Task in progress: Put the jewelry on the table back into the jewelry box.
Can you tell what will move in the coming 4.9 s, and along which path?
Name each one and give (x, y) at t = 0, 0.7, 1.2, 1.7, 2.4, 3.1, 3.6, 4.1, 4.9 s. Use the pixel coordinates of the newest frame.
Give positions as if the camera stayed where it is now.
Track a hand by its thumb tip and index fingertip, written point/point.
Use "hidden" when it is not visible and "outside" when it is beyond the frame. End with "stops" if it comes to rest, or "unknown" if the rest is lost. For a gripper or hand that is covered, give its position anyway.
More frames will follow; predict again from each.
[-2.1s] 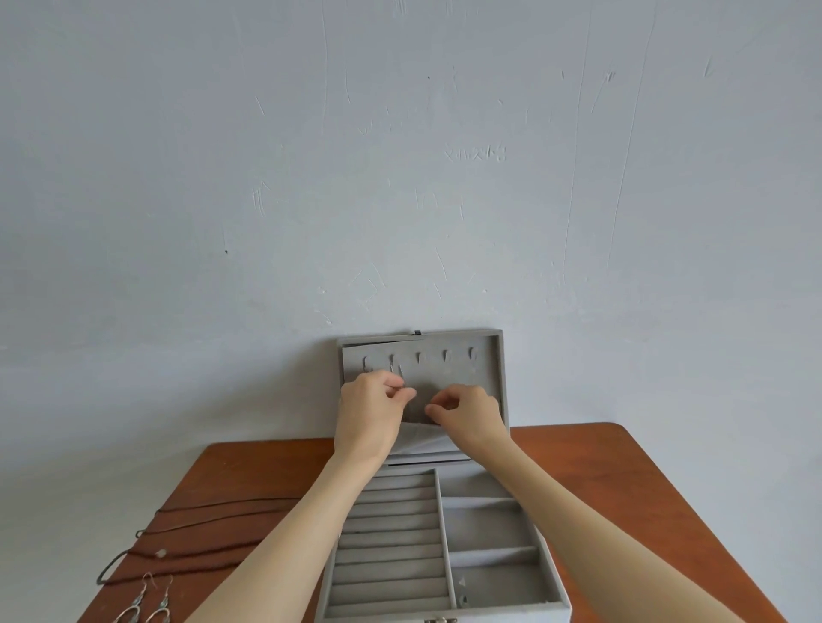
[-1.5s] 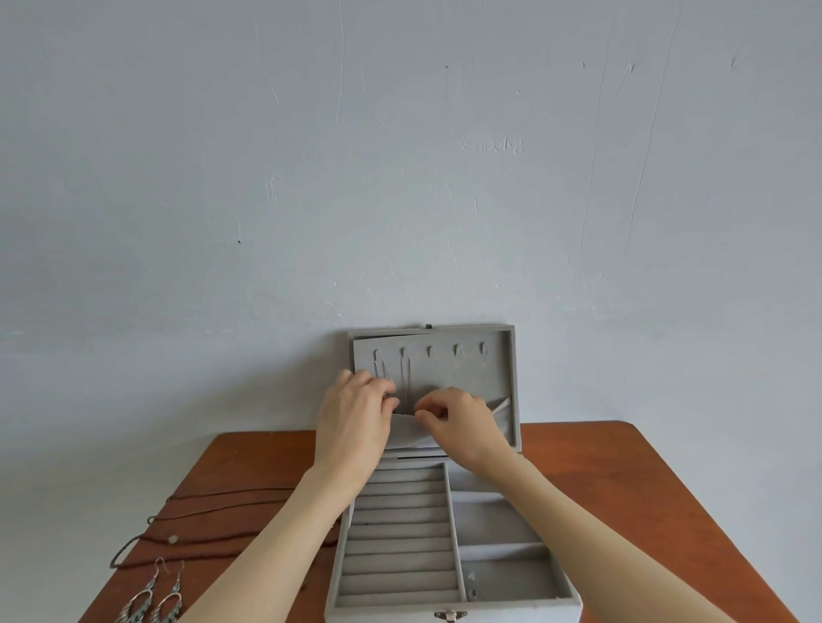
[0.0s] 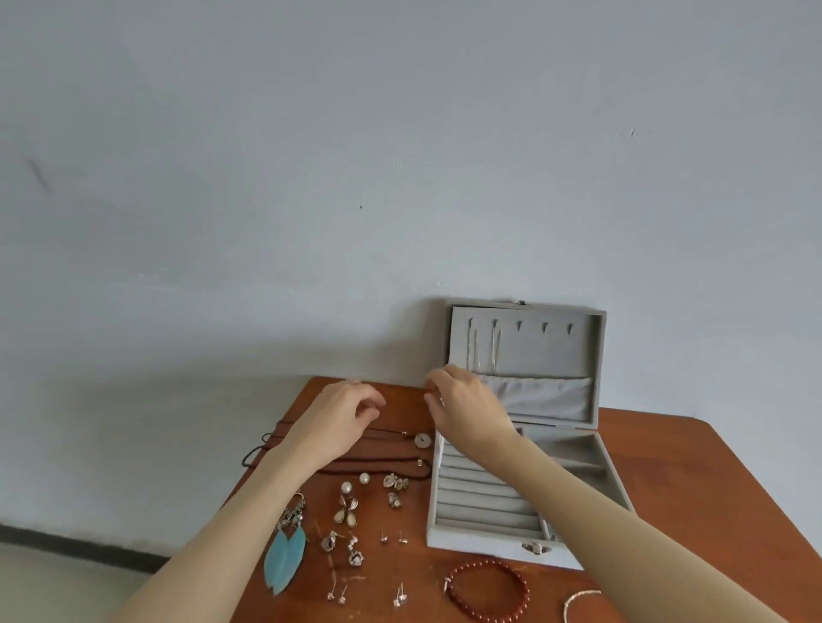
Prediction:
brown cord necklace with round pendant: (383, 434) (360, 420) (365, 290) (590, 203) (592, 318) (547, 334) (563, 348) (539, 348) (532, 341)
left hand: (378, 405)/(387, 398) (369, 421)/(369, 385) (348, 278)/(361, 294) (478, 194)/(486, 233) (527, 308)/(516, 321) (508, 339)/(496, 369) (558, 324)/(573, 326) (525, 373)/(519, 388) (532, 349)/(515, 365)
right hand: (427, 385)/(424, 379) (384, 407)/(388, 412) (437, 316)/(412, 310) (526, 259)/(514, 312) (587, 321)/(590, 344) (552, 357)/(570, 382) (554, 368)/(554, 398) (551, 379)/(553, 390) (550, 359)/(555, 374)

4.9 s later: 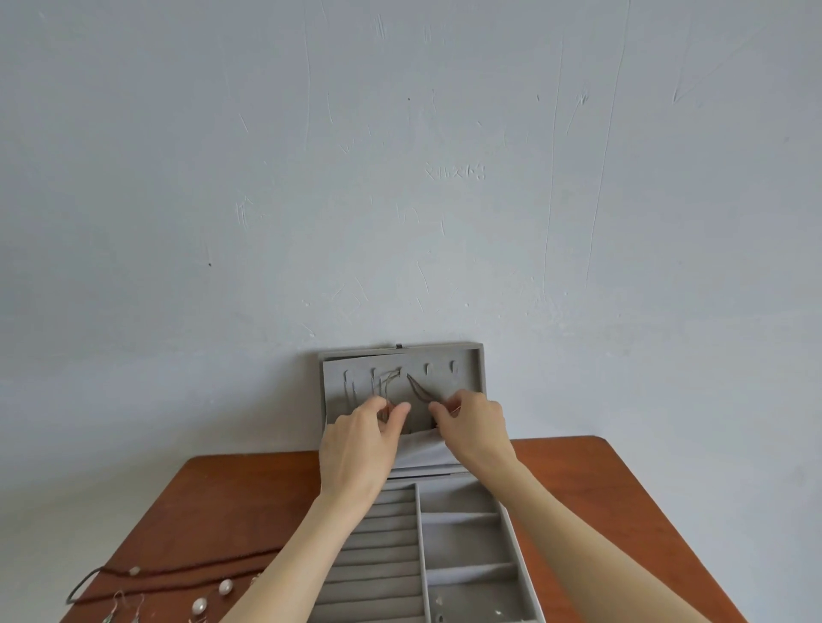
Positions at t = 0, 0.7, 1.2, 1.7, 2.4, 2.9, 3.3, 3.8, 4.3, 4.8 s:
pearl stud earring: (199, 605) (199, 605) (199, 605) (199, 605) (199, 605) (202, 588) (204, 574) (344, 491) (348, 496) hidden
pearl stud earring: (226, 587) (226, 587) (226, 587) (226, 587) (226, 587) (222, 589) (254, 553) (366, 483) (363, 492) (355, 503)
left hand: (407, 397)/(396, 415) (387, 418)/(389, 420) (404, 428)/(412, 420) (360, 447)/(375, 433) (175, 573)/(199, 555) (199, 603)/(215, 596) (206, 573)/(217, 562) (347, 486)/(346, 476) (347, 487)/(348, 482) (348, 491)/(350, 484)
right hand: (436, 401)/(445, 416) (440, 417)/(434, 418) (428, 432)/(417, 421) (415, 443)/(407, 426) (251, 556)/(250, 546) (221, 573)/(222, 563) (254, 544)/(251, 541) (372, 480)/(363, 472) (369, 487)/(358, 483) (362, 496)/(352, 498)

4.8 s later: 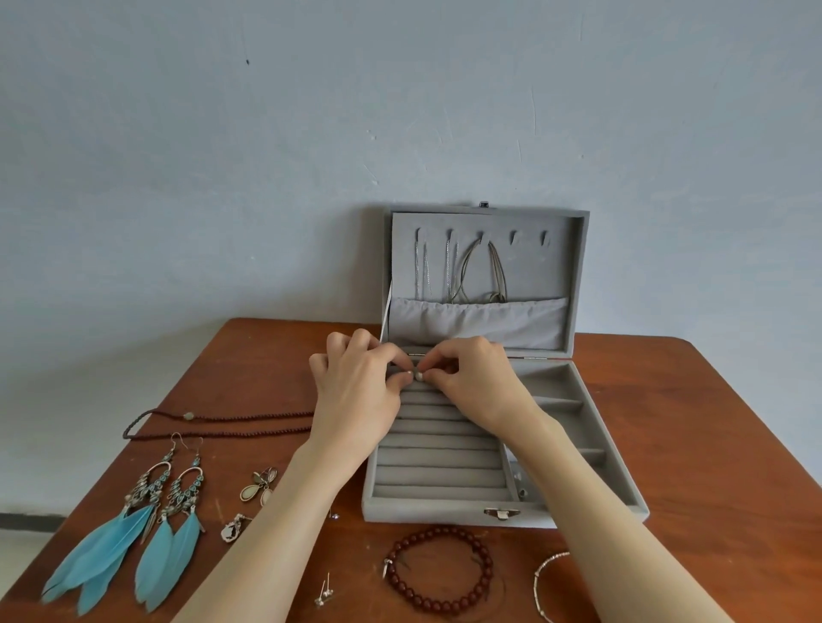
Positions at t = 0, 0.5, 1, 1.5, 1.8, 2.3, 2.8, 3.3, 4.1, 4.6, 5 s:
gold flower earring: (318, 442) (318, 442) (318, 442) (323, 443) (314, 421) (432, 352) (455, 378) (461, 379) (461, 373) (452, 377) (452, 377)
gold flower earring: (330, 445) (330, 445) (330, 445) (333, 444) (341, 423) (469, 359) (471, 381) (467, 380) stops
left hand: (410, 363)/(411, 357) (411, 367)/(414, 355) (314, 404)/(324, 394) (330, 433)/(337, 422) (322, 418)/(324, 415) (435, 352)/(440, 346) (450, 365)/(459, 359) (448, 369)/(459, 360) (463, 358)/(460, 348) (289, 453)/(297, 405) (270, 469)/(283, 430)
right hand: (425, 370)/(414, 370) (419, 369)/(419, 361) (336, 402)/(334, 409) (327, 430)/(322, 418) (344, 416)/(342, 415) (472, 354)/(461, 352) (478, 366)/(463, 369) (472, 363)/(462, 364) (469, 363)/(458, 358) (353, 452)/(347, 418) (313, 457)/(314, 434)

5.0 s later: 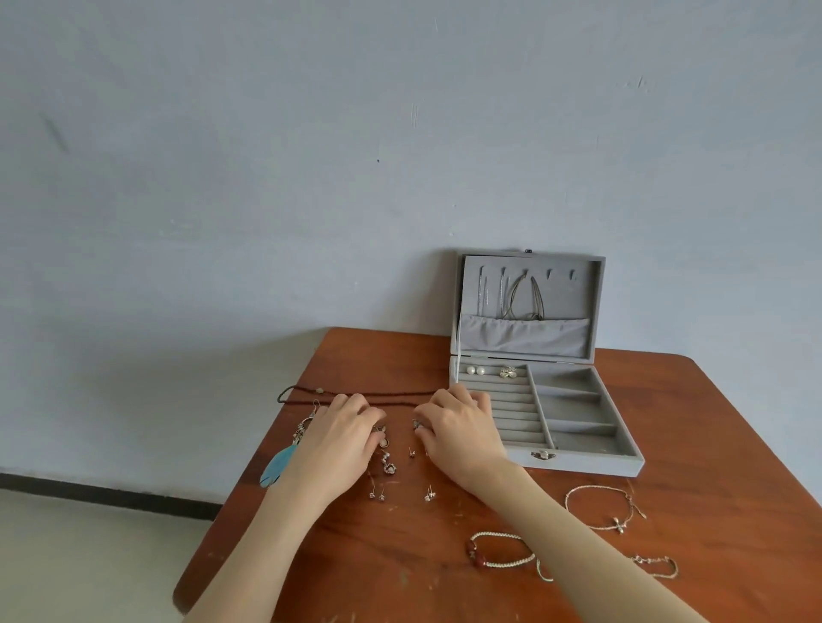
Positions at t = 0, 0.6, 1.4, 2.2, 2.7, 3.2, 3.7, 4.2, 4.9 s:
small silver gem earring: (414, 425) (411, 429) (479, 373) (477, 377) stops
small silver gem earring: (416, 425) (420, 422) (489, 380) (481, 380) stops
left hand: (389, 421)/(391, 399) (419, 423)/(424, 405) (475, 361)/(483, 360) (474, 364)/(480, 369) (470, 363)/(478, 365) (470, 362)/(473, 365) (475, 362)/(478, 366) (479, 370)/(472, 365) (433, 358)/(438, 342)
right hand: (415, 416)/(410, 404) (425, 405)/(420, 405) (494, 380)/(484, 380) (484, 377)/(477, 374) (483, 375)/(478, 377) (486, 375)/(482, 373) (488, 376)/(480, 374) (488, 376)/(482, 374) (478, 364)/(475, 361)

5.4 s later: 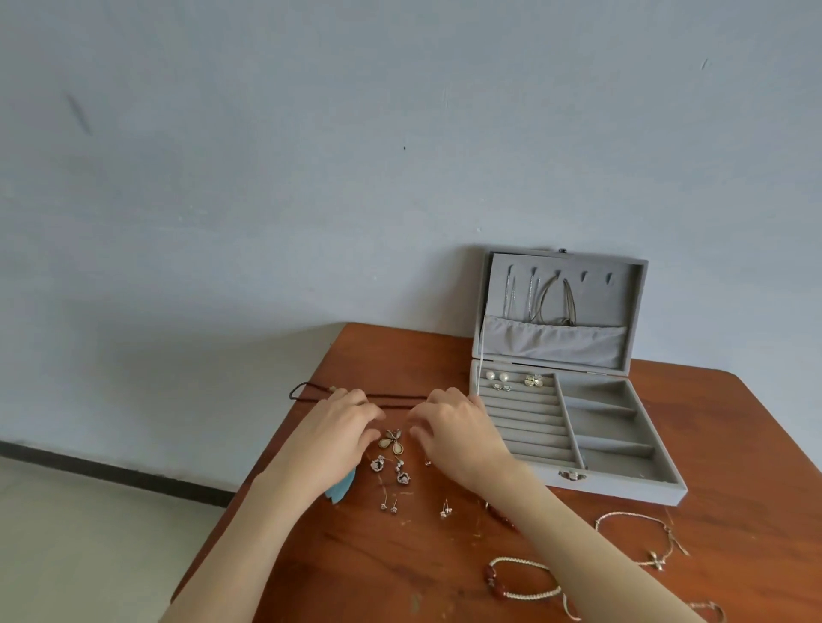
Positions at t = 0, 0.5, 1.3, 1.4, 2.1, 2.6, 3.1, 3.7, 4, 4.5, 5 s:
cream teardrop earring: (385, 441) (387, 441) (484, 405) (495, 403) (535, 404) (530, 403) (530, 403) (531, 402) (531, 400) hidden hidden
cream teardrop earring: (397, 444) (397, 446) (494, 405) (529, 402) (555, 413) (551, 403) (547, 404) stops
left hand: (385, 419)/(391, 402) (391, 425)/(393, 418) (470, 396)/(480, 395) (493, 393)/(505, 389) (531, 387)/(540, 388) (524, 380)/(536, 387) (529, 378)/(531, 383) (535, 379)/(533, 377) (527, 376)/(536, 382) (581, 406)/(570, 371) (579, 408)/(568, 373)
right hand: (410, 415)/(402, 406) (394, 427)/(396, 424) (497, 391)/(494, 392) (519, 392)/(520, 389) (547, 400)/(543, 403) (544, 389)/(547, 396) (543, 385)/(539, 388) (542, 383)/(538, 385) (571, 373)/(564, 372) (584, 404)/(573, 402) (586, 402)/(579, 403)

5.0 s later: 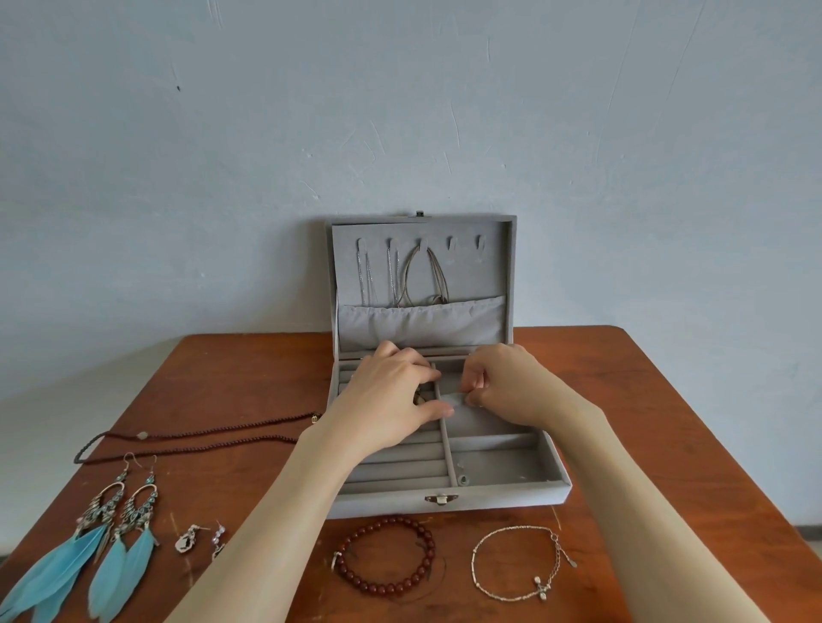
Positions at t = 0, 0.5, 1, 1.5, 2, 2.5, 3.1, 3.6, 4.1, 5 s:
silver dangle earring: (185, 541) (185, 541) (185, 541) (186, 539) (187, 537) (192, 545) (266, 473) (323, 460) (359, 448) (358, 412)
silver dangle earring: (217, 543) (217, 543) (217, 543) (217, 543) (217, 543) (217, 539) (316, 469) (397, 451) (407, 449) (380, 423)
left hand: (457, 401)/(447, 358) (457, 402)/(446, 359) (431, 393)/(428, 340) (193, 518)/(212, 445) (202, 519)/(217, 478) (205, 519)/(204, 508) (262, 471)/(276, 465) (318, 432)/(333, 425) (354, 422)/(364, 432) (366, 391)/(373, 392)
right hand: (468, 391)/(460, 393) (472, 388)/(458, 390) (452, 378)/(451, 356) (252, 502)/(261, 441) (209, 514)/(228, 497) (214, 513)/(229, 510) (325, 446)/(316, 457) (405, 424)/(388, 426) (412, 432)/(396, 429) (382, 399)/(365, 402)

